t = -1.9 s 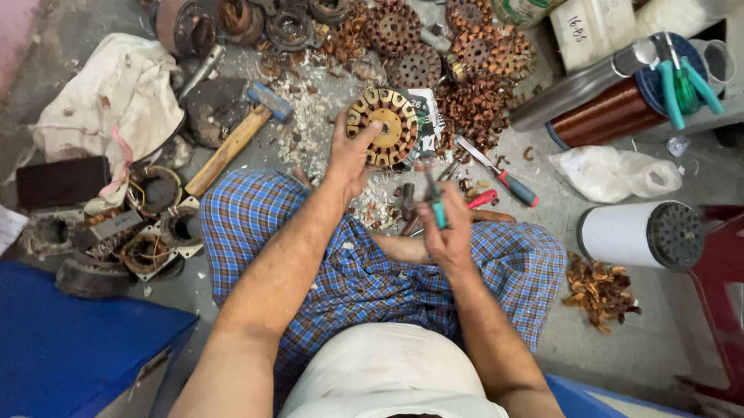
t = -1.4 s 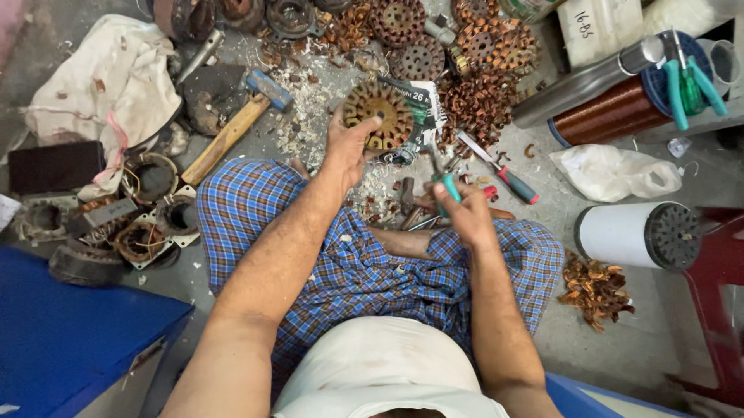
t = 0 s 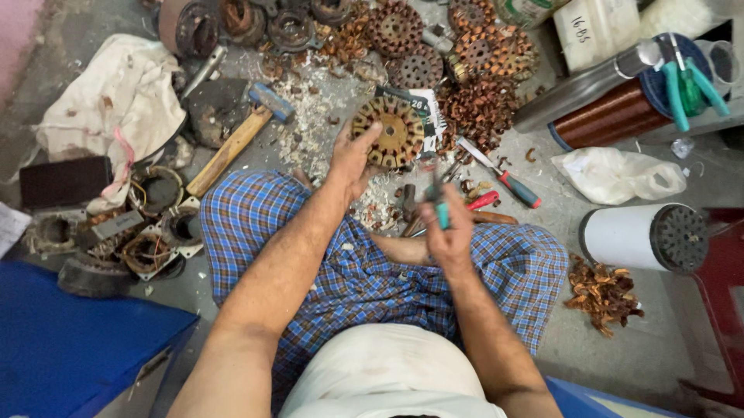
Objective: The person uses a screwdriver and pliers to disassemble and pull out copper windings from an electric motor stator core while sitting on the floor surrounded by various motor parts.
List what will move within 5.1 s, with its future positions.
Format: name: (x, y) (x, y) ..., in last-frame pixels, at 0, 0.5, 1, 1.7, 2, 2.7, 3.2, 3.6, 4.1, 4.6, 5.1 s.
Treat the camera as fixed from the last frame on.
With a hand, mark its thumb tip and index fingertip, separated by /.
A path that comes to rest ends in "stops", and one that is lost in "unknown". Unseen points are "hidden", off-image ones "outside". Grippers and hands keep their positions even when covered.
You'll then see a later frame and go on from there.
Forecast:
teal-handled long-nose pliers: (439, 202) (450, 178) (433, 187) (428, 194) (437, 188) (435, 185) (423, 191) (417, 185) (504, 132) (437, 180) (434, 188)
left hand: (377, 124)/(358, 110) (382, 127)/(353, 104) (388, 127)/(359, 101) (392, 139)/(369, 107) (394, 142)/(371, 114) (375, 127)/(345, 110) (378, 124)/(347, 109) (380, 123)/(356, 108) (381, 125)/(358, 106) (390, 122)/(371, 104) (397, 129)/(383, 103)
right hand: (426, 203)/(420, 204) (443, 182)/(436, 186) (428, 198)/(424, 201) (420, 207)/(424, 219) (433, 200)/(422, 215) (431, 198)/(426, 205) (416, 201)/(419, 214) (410, 194)/(408, 209) (492, 145)/(487, 155) (434, 193)/(437, 202) (427, 198)/(431, 214)

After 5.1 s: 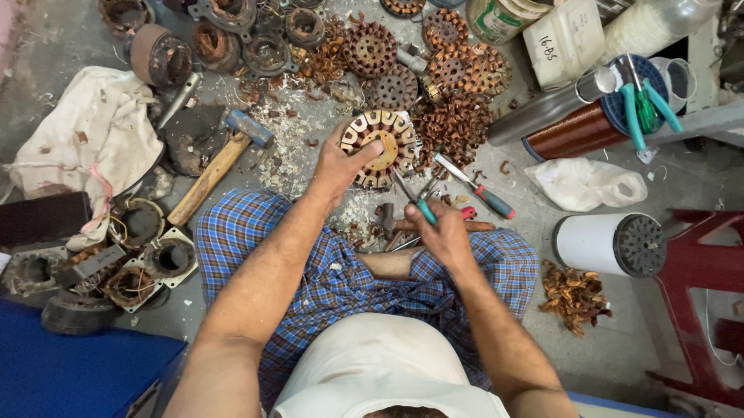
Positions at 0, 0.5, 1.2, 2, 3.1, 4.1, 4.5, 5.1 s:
round yellowish slotted stator core: (379, 147) (379, 149) (388, 154) (382, 161) (366, 152) (386, 149) (394, 148) (366, 129)
teal-handled long-nose pliers: (417, 201) (415, 202) (409, 204) (397, 232) (403, 209) (406, 210) (403, 214) (479, 182)
left hand: (379, 147)/(365, 122) (379, 145)/(362, 123) (385, 151)/(376, 127) (390, 152)/(378, 135) (361, 139)/(343, 127) (380, 139)/(369, 128) (392, 145)/(380, 133) (357, 118)/(327, 112)
right hand: (411, 211)/(416, 226) (410, 212)/(411, 225) (412, 208)/(405, 229) (407, 234)/(406, 220) (404, 221)/(398, 228) (402, 224)/(401, 231) (414, 229)/(404, 243) (467, 193)/(465, 189)

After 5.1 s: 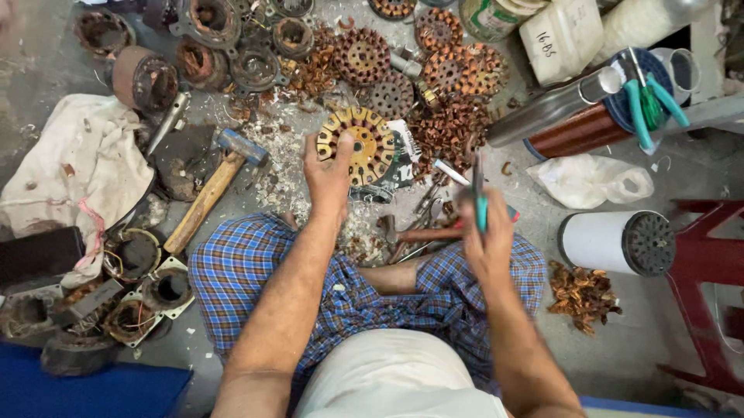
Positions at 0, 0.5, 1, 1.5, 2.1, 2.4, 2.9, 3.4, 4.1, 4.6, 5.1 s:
round yellowish slotted stator core: (356, 146) (358, 156) (367, 161) (373, 166) (372, 168) (367, 165) (377, 158) (365, 166) (367, 167) (387, 173) (346, 169)
teal-handled long-nose pliers: (479, 195) (423, 207) (408, 211) (400, 223) (394, 214) (396, 214) (383, 225) (470, 159) (406, 211) (385, 258) (462, 168)
left hand: (345, 137)/(313, 131) (357, 155)/(320, 139) (370, 158)/(351, 141) (373, 164)/(358, 142) (374, 165)/(352, 147) (366, 157)/(352, 143) (384, 161)/(367, 146) (361, 162)/(348, 147) (365, 156)/(335, 144) (387, 166)/(374, 146) (351, 166)/(325, 142)
right hand: (467, 208)/(464, 203) (426, 226)/(419, 225) (405, 223)/(411, 227) (409, 220)/(399, 247) (397, 233)/(406, 226) (403, 218)/(387, 230) (384, 239)/(400, 229) (468, 173)/(474, 163) (404, 222)/(403, 231) (401, 274)/(378, 281) (453, 176)/(463, 180)

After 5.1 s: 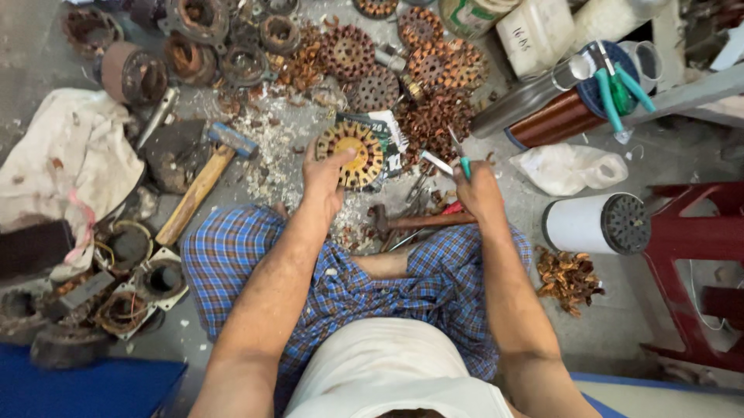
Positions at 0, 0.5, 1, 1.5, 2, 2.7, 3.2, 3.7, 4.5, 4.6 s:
round yellowish slotted stator core: (349, 154) (365, 148) (371, 152) (379, 158) (377, 160) (392, 154) (357, 146) (365, 143) (351, 150) (352, 148)
teal-handled long-nose pliers: (462, 158) (414, 198) (404, 206) (402, 218) (398, 209) (383, 216) (474, 142) (416, 195) (481, 138) (477, 139)
left hand: (354, 150)/(329, 127) (367, 146)/(331, 132) (376, 144)/(356, 122) (379, 152)/(368, 131) (384, 160)/(370, 136) (399, 155)/(380, 137) (361, 146)/(335, 117) (366, 140)/(347, 119) (354, 145)/(329, 132) (354, 141)/(336, 127)
right hand: (453, 165)/(462, 170) (409, 209)/(408, 218) (401, 207)/(398, 228) (414, 208)/(397, 236) (396, 224)/(397, 230) (397, 228)/(401, 218) (473, 166)/(478, 153) (414, 210)/(410, 215) (485, 165)/(480, 152) (483, 163)/(487, 140)

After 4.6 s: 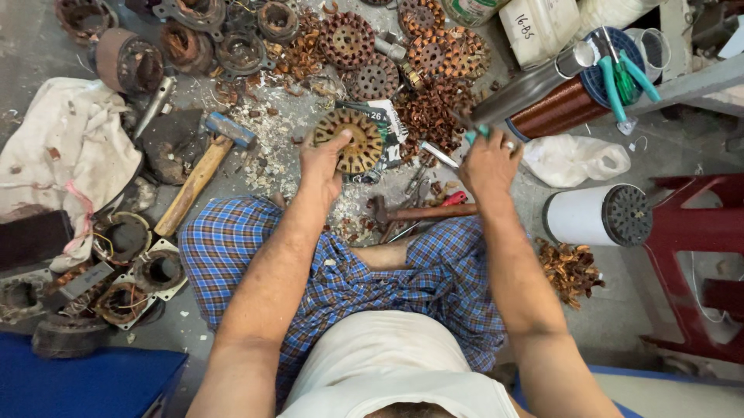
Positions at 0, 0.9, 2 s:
round yellowish slotted stator core: (348, 140) (356, 146) (364, 140)
teal-handled long-nose pliers: (474, 131) (465, 128) (402, 192)
right hand: (480, 156)/(484, 132) (469, 143)/(470, 127) (402, 193)/(399, 208)

